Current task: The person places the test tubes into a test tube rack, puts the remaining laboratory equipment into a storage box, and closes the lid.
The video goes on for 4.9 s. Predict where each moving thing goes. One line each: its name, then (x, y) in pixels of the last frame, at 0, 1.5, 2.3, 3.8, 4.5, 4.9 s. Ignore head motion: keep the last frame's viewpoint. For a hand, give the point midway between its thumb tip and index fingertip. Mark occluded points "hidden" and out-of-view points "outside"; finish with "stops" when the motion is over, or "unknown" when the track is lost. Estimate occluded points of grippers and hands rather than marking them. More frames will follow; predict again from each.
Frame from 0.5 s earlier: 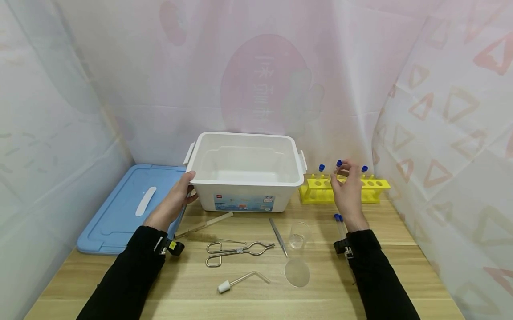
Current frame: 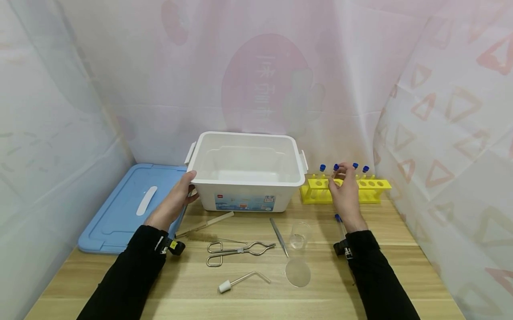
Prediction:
glass test tube with blue cap: (349, 240) (349, 240) (349, 240) (355, 228) (362, 205) (366, 192)
right hand: (327, 172) (328, 183) (328, 210) (343, 204) (358, 180) (367, 173)

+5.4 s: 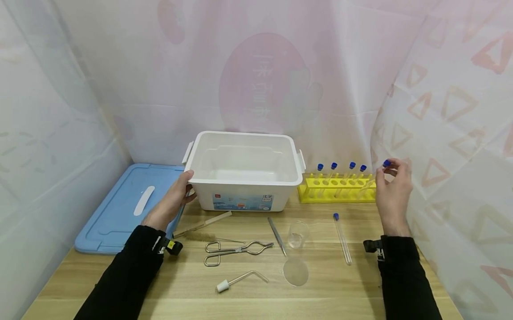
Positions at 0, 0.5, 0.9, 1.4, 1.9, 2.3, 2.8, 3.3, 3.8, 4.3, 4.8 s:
glass test tube with blue cap: (372, 181) (382, 174) (381, 174) (371, 177) (366, 181) (363, 182) stops
right hand: (376, 164) (385, 157) (383, 159) (372, 163) (365, 167) (362, 168) (368, 167) (362, 170) (347, 182) (333, 199) (329, 209)

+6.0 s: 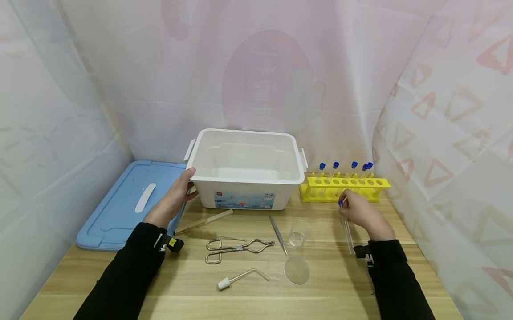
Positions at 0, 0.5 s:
glass test tube with blue cap: (347, 228) (348, 217)
right hand: (332, 206) (335, 194)

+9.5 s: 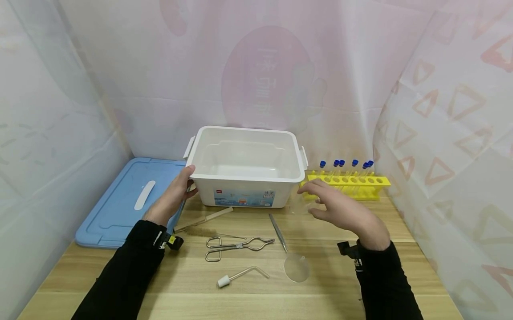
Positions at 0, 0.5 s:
clear glass beaker: (303, 203) (310, 192)
right hand: (297, 202) (303, 191)

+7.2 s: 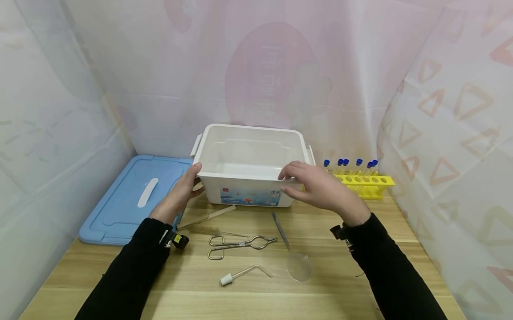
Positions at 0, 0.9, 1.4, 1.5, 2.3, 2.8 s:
right hand: (274, 186) (282, 232) (290, 259) (290, 262) (294, 263) (288, 252)

